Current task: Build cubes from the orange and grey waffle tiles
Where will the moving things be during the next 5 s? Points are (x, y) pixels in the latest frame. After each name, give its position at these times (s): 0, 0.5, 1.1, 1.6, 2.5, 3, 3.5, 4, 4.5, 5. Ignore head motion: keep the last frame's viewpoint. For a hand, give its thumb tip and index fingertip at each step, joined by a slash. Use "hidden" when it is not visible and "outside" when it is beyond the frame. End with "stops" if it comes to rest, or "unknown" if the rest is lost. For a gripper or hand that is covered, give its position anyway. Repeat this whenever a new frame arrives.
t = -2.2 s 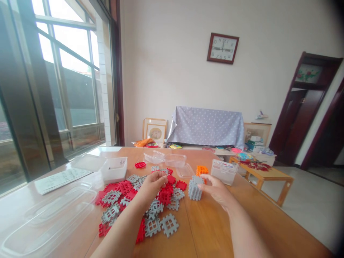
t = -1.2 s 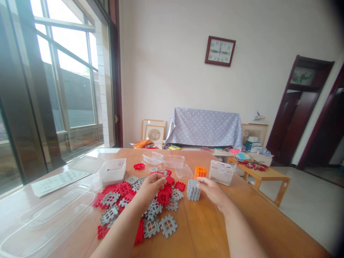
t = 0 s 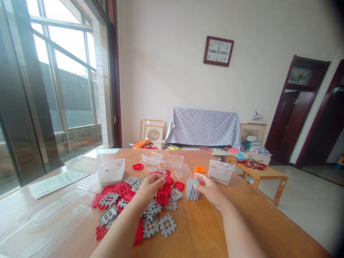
solid grey waffle tile: hidden hidden hidden hidden (154, 189) (163, 178) (161, 178) (170, 175) (196, 178) (195, 181)
left hand: (167, 178)/(165, 181) (167, 178)/(164, 181) (153, 175)/(153, 176) (136, 174)/(137, 177) (137, 170)/(138, 173) (157, 178)/(157, 180) (157, 175)/(152, 180) (159, 174)/(158, 177) stops
right hand: (196, 186)/(194, 175) (196, 187)/(194, 175) (198, 178)/(196, 173) (151, 236)/(150, 200) (157, 191)/(156, 186) (162, 182)/(163, 186) (164, 185)/(167, 171) (173, 182)/(173, 170) (200, 182)/(200, 171) (199, 186)/(199, 172)

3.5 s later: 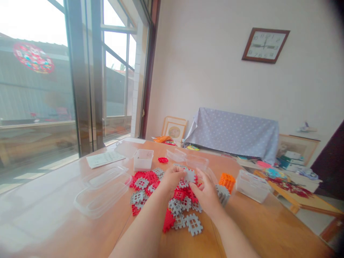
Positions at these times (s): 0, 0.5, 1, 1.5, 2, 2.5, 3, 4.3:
solid grey waffle tile: (190, 175) (200, 174) (225, 184) (223, 187) (222, 188) (222, 188) (222, 189) (224, 186)
left hand: (188, 172)/(183, 175) (192, 171)/(189, 173) (193, 171)/(188, 174) (194, 172)/(188, 176) (178, 162)/(176, 165) (166, 159)/(165, 161) (175, 162)/(174, 164) (180, 164)/(178, 166)
right hand: (194, 183)/(197, 170) (205, 182)/(205, 170) (233, 190)/(232, 178) (230, 193)/(229, 178) (222, 188)/(220, 182) (239, 182)/(238, 178) (224, 195)/(225, 181) (229, 193)/(227, 180)

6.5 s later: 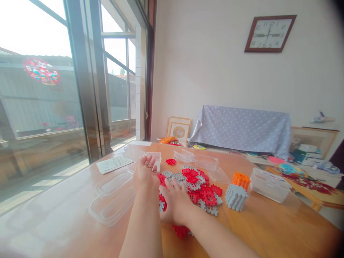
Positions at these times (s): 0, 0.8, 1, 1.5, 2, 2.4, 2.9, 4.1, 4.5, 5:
left hand: (143, 157)/(147, 157) (139, 159)/(142, 159) (130, 162)/(136, 161) (134, 161)/(138, 160) (142, 159)/(145, 159) (148, 159)/(151, 159) (172, 161)/(170, 161) (190, 181)/(187, 182) (204, 194)/(195, 179) (184, 182)/(187, 181)
right hand: (159, 216)/(159, 187) (189, 178)/(185, 173) (171, 183)/(169, 175) (158, 194)/(157, 188) (189, 174)/(188, 164) (167, 210)/(167, 200) (208, 185)/(203, 180) (208, 193)/(201, 188) (213, 189)/(209, 179) (207, 186)/(204, 172)

